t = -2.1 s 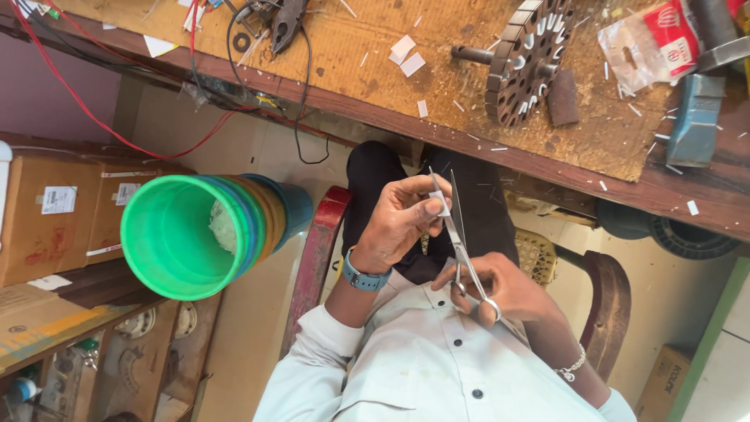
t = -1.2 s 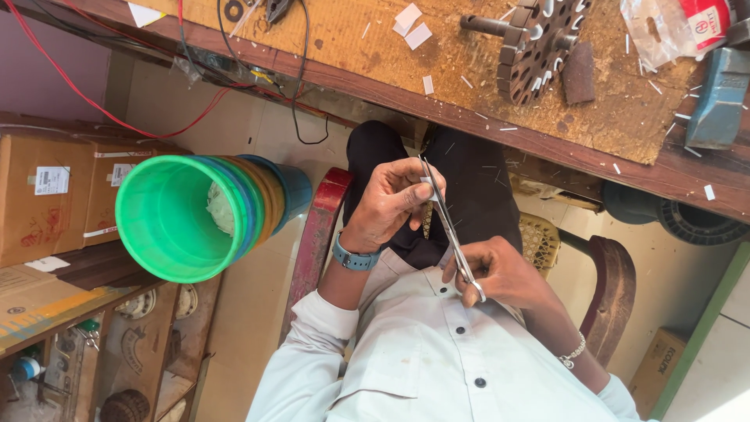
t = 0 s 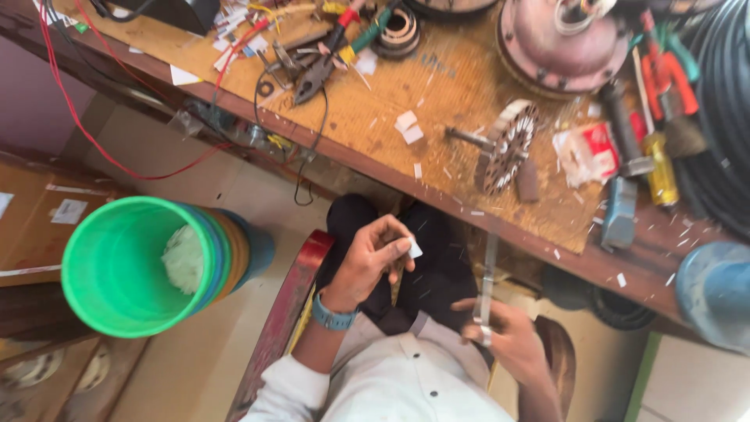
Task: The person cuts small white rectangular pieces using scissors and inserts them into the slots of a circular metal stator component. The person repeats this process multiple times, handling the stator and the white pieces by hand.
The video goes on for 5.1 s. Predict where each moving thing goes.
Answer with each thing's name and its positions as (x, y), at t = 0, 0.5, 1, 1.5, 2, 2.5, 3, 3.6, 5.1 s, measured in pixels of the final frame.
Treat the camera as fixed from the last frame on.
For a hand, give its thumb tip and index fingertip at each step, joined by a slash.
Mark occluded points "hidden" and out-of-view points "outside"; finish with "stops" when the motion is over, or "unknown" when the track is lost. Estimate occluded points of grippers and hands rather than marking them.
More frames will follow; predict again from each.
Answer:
steel scissors: (487, 285) (586, 194) (568, 191) stops
small white insulation paper piece: (414, 249) (429, 277) (457, 283) (479, 292) (475, 312) (477, 283) (478, 308) (479, 298) (504, 147)
left hand: (408, 242)/(408, 243) (424, 275)/(429, 271) (448, 282)/(449, 244) (468, 296)/(468, 279) (463, 312)/(459, 308) (470, 287)/(462, 285) (474, 324)/(480, 306) (480, 298)/(462, 302) (496, 171)/(486, 133)
right hand: (463, 334)/(460, 311) (588, 232)/(610, 209) (504, 291)/(497, 262) (487, 300)/(489, 290) (481, 314)/(482, 306) (484, 287)/(490, 276) (482, 297)/(484, 295) (479, 303)/(488, 296) (513, 152)/(519, 142)

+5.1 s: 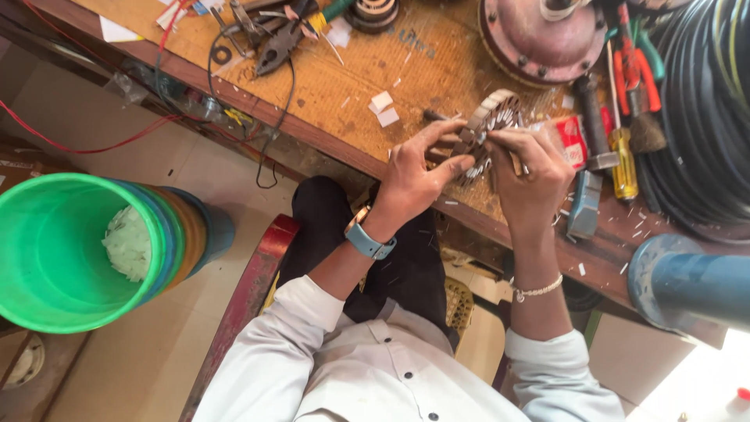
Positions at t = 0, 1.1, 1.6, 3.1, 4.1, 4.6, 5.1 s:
steel scissors: (541, 185) (541, 185) (541, 185) (541, 185) (528, 241) (425, 289) (421, 285)
small white insulation paper piece: (381, 101) (380, 91) (419, 246) hidden (405, 269) (421, 242) (412, 236)
left hand: (471, 161)/(463, 121) (385, 95)/(373, 86) (409, 250)/(441, 202) (423, 273)/(429, 269) (408, 268)/(413, 257) (414, 246)/(425, 213) (407, 233)/(416, 228)
right hand: (489, 142)/(495, 132) (563, 189)/(566, 185) (427, 255)/(425, 242) (523, 232)/(535, 222) (524, 294)/(552, 253) (409, 358)/(387, 326) (414, 354)/(391, 321)

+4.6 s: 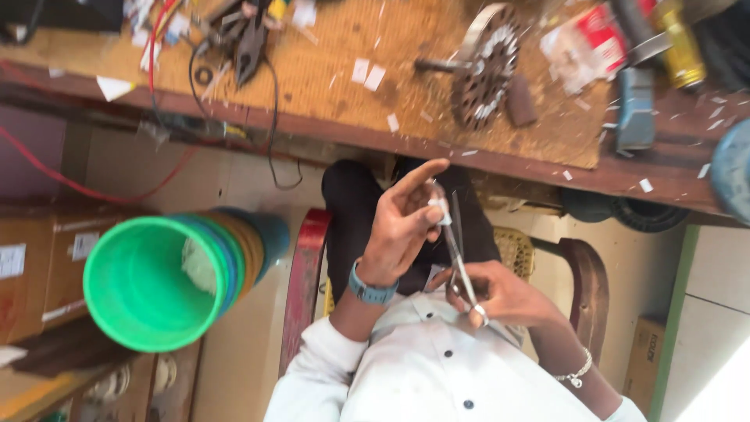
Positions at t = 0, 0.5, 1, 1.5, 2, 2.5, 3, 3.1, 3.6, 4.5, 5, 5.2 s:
steel scissors: (457, 258) (452, 255) (449, 254) (453, 260) (450, 260) (557, 201) (522, 220) (510, 224) (502, 224) (519, 249) (455, 273) (454, 271)
small white insulation paper piece: (441, 211) (430, 206) (425, 204) (426, 212) (420, 216) (471, 242) (471, 249) (470, 250) (464, 243) (416, 229) (428, 221) (424, 219)
left hand: (437, 215)/(443, 174) (427, 202)/(438, 192) (422, 201)/(431, 193) (424, 210)/(431, 204) (420, 213)/(423, 208) (460, 244)/(476, 205) (465, 253)/(485, 221) (465, 253)/(486, 225) (473, 247)/(471, 233) (411, 229)/(420, 177) (423, 219)/(432, 210) (421, 215)/(429, 207)
right hand: (460, 326)/(435, 294) (463, 322)/(439, 288) (461, 320)/(436, 290) (463, 321)/(451, 302) (468, 316)/(460, 303) (489, 249)/(492, 212) (484, 251)/(482, 232) (482, 254)/(479, 234) (475, 254)/(482, 237) (550, 323)/(496, 302) (461, 335)/(442, 307) (461, 334)/(443, 304)

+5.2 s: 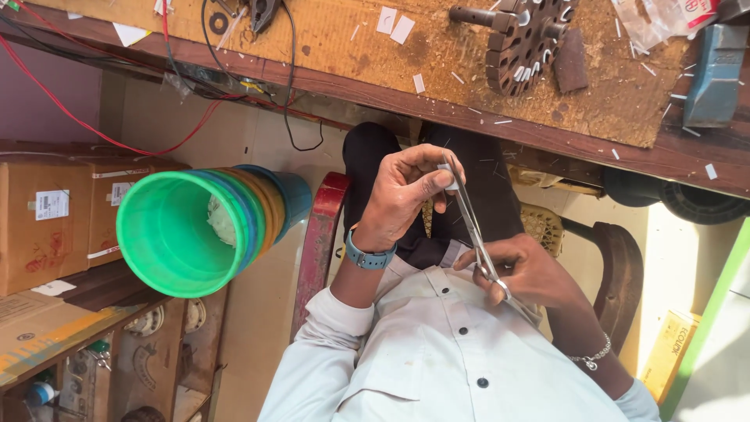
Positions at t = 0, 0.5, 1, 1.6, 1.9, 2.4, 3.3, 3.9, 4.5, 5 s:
steel scissors: (477, 237) (471, 234) (465, 239) (656, 141) (737, 56) (717, 47) stops
small white insulation paper piece: (448, 177) (439, 178) (431, 194) (421, 171) (422, 166) (458, 182) (471, 209) (449, 190) (469, 200) (440, 250)
left hand: (445, 173)/(455, 165) (437, 176)/(445, 169) (423, 186)/(432, 184) (414, 164)/(418, 158) (414, 168)/(417, 152) (452, 182)/(448, 163) (464, 198)/(450, 190) (438, 182)/(424, 182) (460, 212)/(457, 183) (447, 260)/(426, 248)
right hand: (478, 302)/(463, 270) (482, 301)/(471, 276) (485, 302)/(475, 281) (579, 206)/(590, 163) (673, 107)/(739, 62) (547, 193)/(546, 158) (492, 236)/(503, 224) (476, 208)/(488, 196) (485, 197)/(494, 190) (455, 256)/(460, 248)

